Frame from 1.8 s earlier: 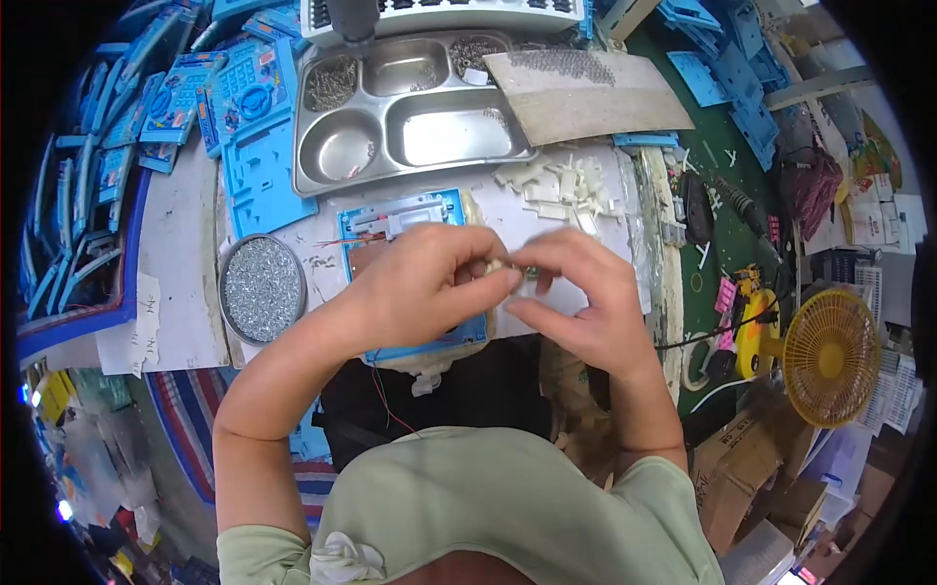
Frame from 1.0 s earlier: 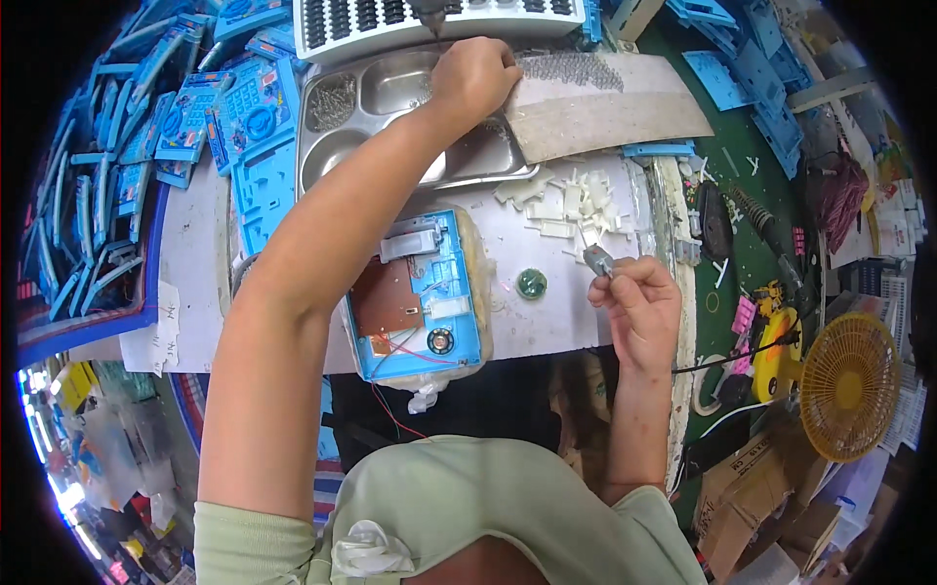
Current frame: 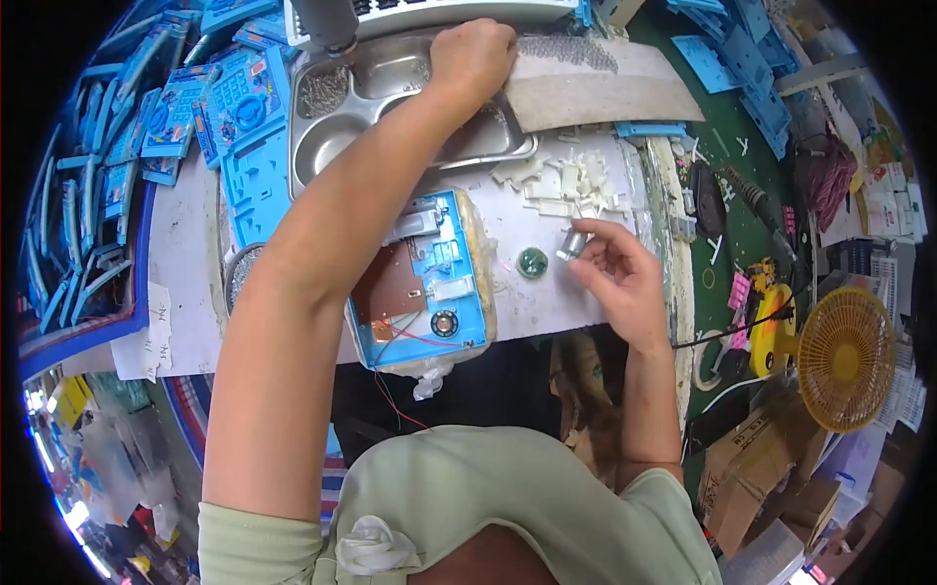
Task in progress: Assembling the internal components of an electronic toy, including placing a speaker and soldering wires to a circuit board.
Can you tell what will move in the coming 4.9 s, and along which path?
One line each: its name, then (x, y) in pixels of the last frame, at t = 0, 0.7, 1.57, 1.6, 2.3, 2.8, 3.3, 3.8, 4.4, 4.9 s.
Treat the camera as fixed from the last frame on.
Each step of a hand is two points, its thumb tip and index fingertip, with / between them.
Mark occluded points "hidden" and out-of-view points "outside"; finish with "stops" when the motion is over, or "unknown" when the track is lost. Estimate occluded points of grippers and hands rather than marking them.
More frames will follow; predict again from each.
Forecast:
small metal motor: (574, 243) hidden (456, 321) (455, 323) (465, 329) (512, 248) (457, 249) hidden hidden hidden
thin red wire: (338, 243) (338, 243) (338, 243) (338, 243) (338, 243) (338, 243) hidden hidden (425, 258) (441, 254)
left hand: (513, 47)/(509, 43) (431, 318)/(441, 302) (438, 337)/(428, 313) (436, 336)/(427, 316) (434, 334)/(429, 319) (429, 304)/(440, 286) (361, 265)/(347, 248) (380, 287)/(375, 282) (389, 286)/(359, 247) (395, 277)/(383, 253)
right hand: (571, 266)/(574, 225) (554, 263)/(532, 242) (461, 336)/(447, 286) (460, 335)/(448, 284) (477, 341)/(468, 321) (513, 270)/(516, 239) (466, 262)/(463, 239) (412, 259)/(394, 246) (432, 252)/(423, 246) (444, 257)/(441, 250)

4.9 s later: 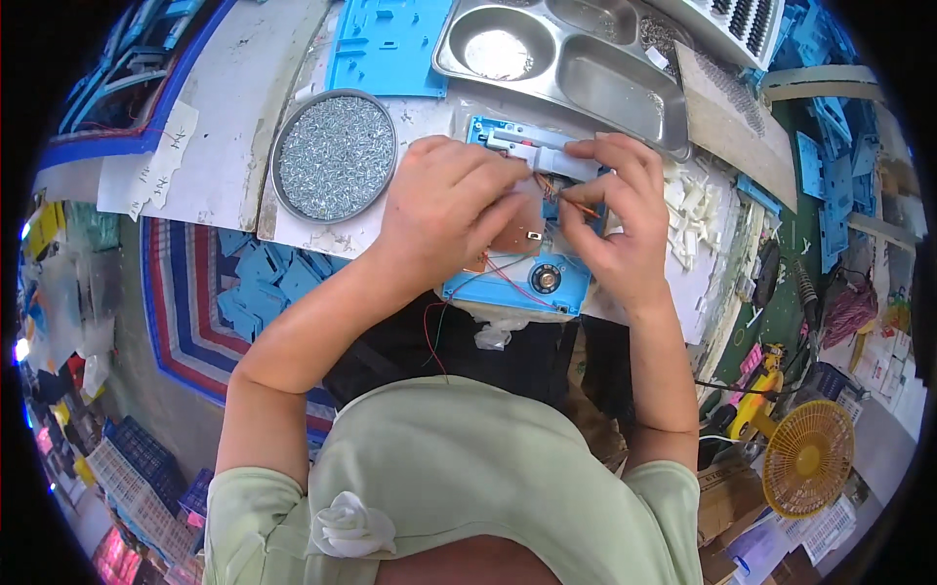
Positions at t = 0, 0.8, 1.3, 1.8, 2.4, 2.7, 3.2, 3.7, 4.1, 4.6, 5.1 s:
black soldering iron: (810, 300) (810, 300) (810, 300) (810, 300) (810, 300) (810, 300) (810, 300) (815, 355) (721, 289) (657, 281) (659, 282)
thin red wire: (577, 205) hidden hidden (513, 180) hidden hidden hidden hidden hidden hidden hidden
left hand: (512, 202)/(522, 173) (516, 210)/(533, 194) (500, 222)/(514, 208) (494, 223)/(500, 207) (571, 188)/(590, 169) (566, 190)/(574, 182) (570, 201)/(570, 193) stops
right hand: (570, 207)/(579, 200) (567, 209)/(578, 200) (529, 196)/(508, 169) (575, 208)/(574, 190) (588, 198)/(606, 195) (585, 203)/(606, 200) (775, 340)/(781, 334) (811, 399)/(807, 393) (686, 323)/(700, 300) (635, 310)/(655, 288) (634, 311)/(646, 294)

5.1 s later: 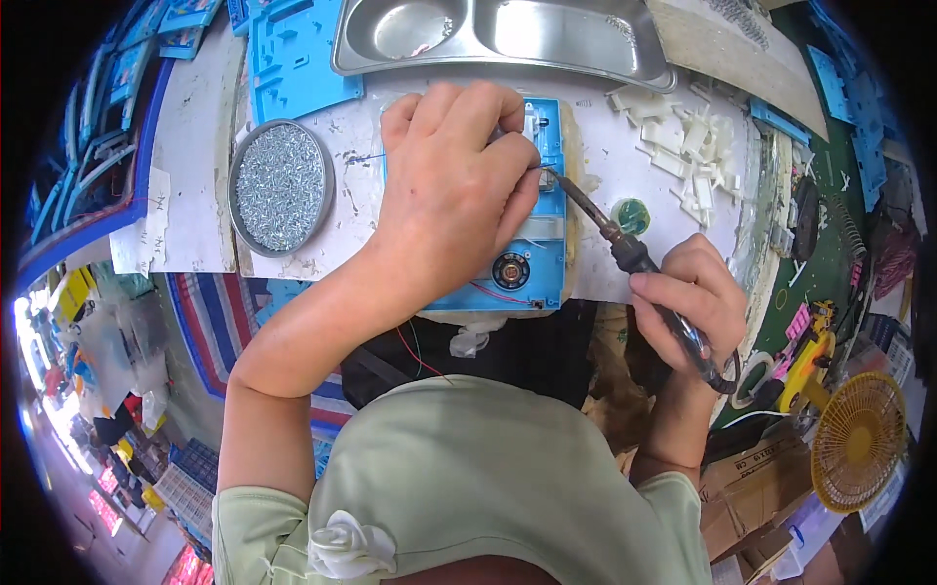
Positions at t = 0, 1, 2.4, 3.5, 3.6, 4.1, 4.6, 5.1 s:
black soldering iron: (638, 263) (673, 278) (658, 290) (631, 294) (630, 294) (608, 277) (613, 222) (515, 102)
thin red wire: hidden hidden hidden (471, 181) (471, 176) (413, 159) (505, 153) (512, 167)
left hand: (519, 177)/(526, 161) (513, 189)/(530, 179) (507, 197)/(522, 189) (421, 184)/(421, 166) (450, 188)/(462, 170) (373, 172)/(376, 153) (482, 178)/(492, 161) (479, 169)/(477, 157)
right hand: (634, 292)/(637, 274) (651, 296)/(668, 276) (643, 313)/(668, 282) (677, 286)/(703, 255) (672, 286)/(701, 254) (659, 280)/(688, 247) (637, 255)/(661, 202) (513, 179)/(527, 94)

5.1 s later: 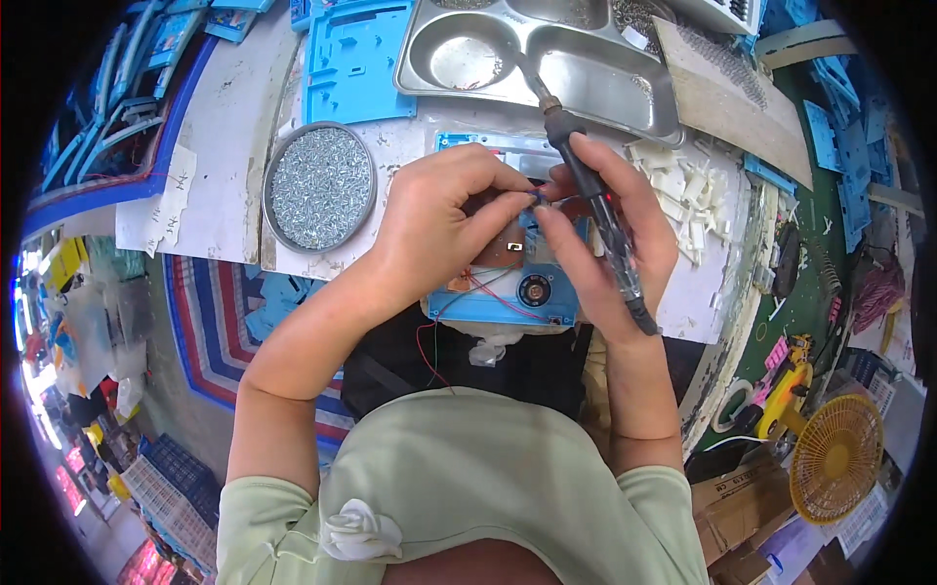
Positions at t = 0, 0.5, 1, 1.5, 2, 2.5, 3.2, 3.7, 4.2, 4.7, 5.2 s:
black soldering iron: (571, 149) (568, 154) (599, 170) (657, 249) (605, 267) (601, 263) (615, 269) (605, 258) (606, 255) (616, 265) (632, 269)
thin red wire: (548, 200) (539, 192) (525, 189) (514, 184) (516, 182) (514, 182) (515, 182) (514, 183) (511, 183) stops
left hand: (517, 198)/(517, 188) (524, 207)/(518, 197) (512, 206)/(504, 198) (503, 194)/(490, 189) stops
right hand: (548, 211)/(573, 142) (553, 202)/(565, 150) (572, 210)/(595, 165) (640, 274)/(673, 241) (595, 288)/(614, 264) (594, 283)/(607, 262) (607, 290)/(619, 263) (598, 279)/(609, 251) (598, 277)/(613, 246) (608, 289)/(625, 257) (625, 294)/(643, 265)

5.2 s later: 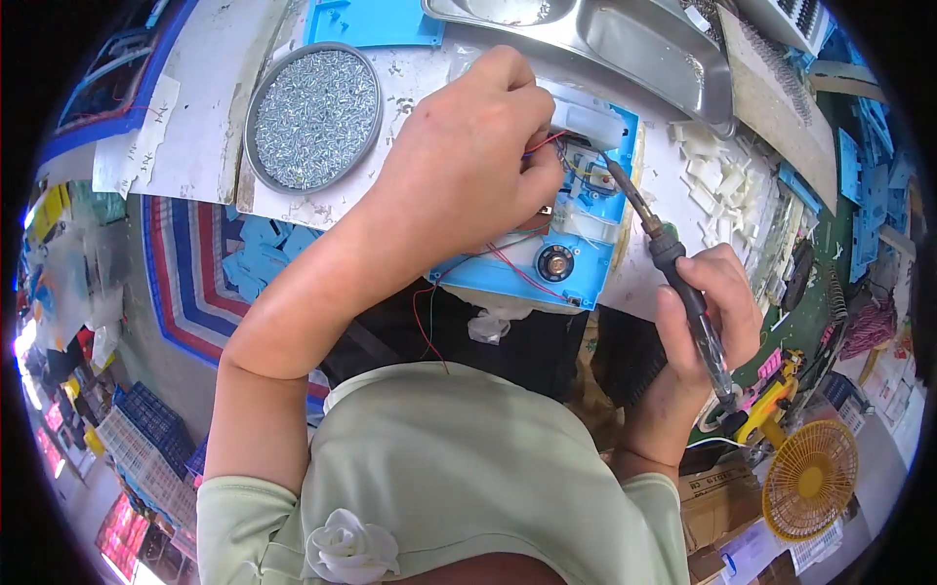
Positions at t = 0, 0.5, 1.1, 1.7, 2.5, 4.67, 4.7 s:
black soldering iron: (671, 259) (726, 275) (717, 303) (661, 310) (695, 312) (686, 320) (686, 320)
left hand: (542, 146)/(518, 135) (568, 231)/(581, 221) (547, 226)/(561, 216) (540, 236)/(550, 227) (534, 239)/(552, 228) (544, 244)/(559, 236) (544, 244)/(559, 236)
right hand: (656, 284)/(686, 257) (700, 291)/(734, 273) (701, 330)/(726, 296) (658, 334)/(672, 302) (690, 336)/(706, 299) (685, 336)/(693, 305) (685, 336)/(694, 305)

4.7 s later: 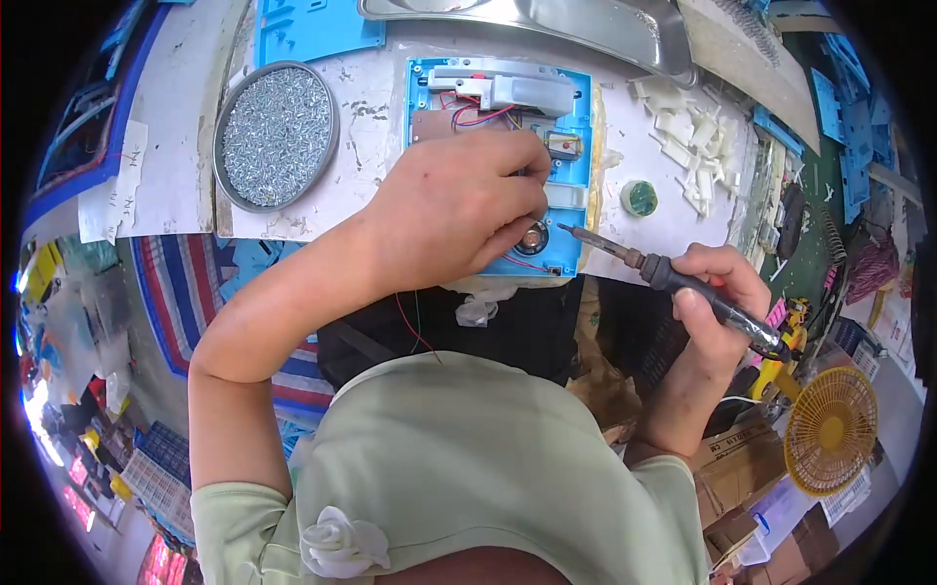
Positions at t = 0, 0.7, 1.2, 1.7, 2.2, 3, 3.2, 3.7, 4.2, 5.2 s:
black soldering iron: (666, 276) (890, 363) (854, 291) (854, 291) (854, 291) (854, 291) (854, 291) (854, 291) hidden hidden
blue plastic back cover: (823, 101) (823, 101) (823, 101) (823, 101) (823, 101) (823, 101) (823, 101) (823, 101) (824, 110) (697, 112)
left hand: (514, 221)/(526, 211) (486, 215)/(512, 198) (456, 201)/(505, 183) (439, 192)/(469, 174) (517, 179)/(555, 148) (520, 177)/(553, 147) (522, 178)/(550, 146) (502, 176)/(525, 146) (504, 191)/(526, 145) (612, 232)/(633, 185)
right hand: (675, 296)/(680, 263) (849, 347)/(848, 342) (835, 294)/(832, 276) (571, 153)/(600, 153) (603, 147)/(618, 152) (582, 147)/(603, 151) (585, 143)/(600, 156) (561, 143)/(589, 156) (825, 109)/(828, 106) (651, 297)/(692, 205)

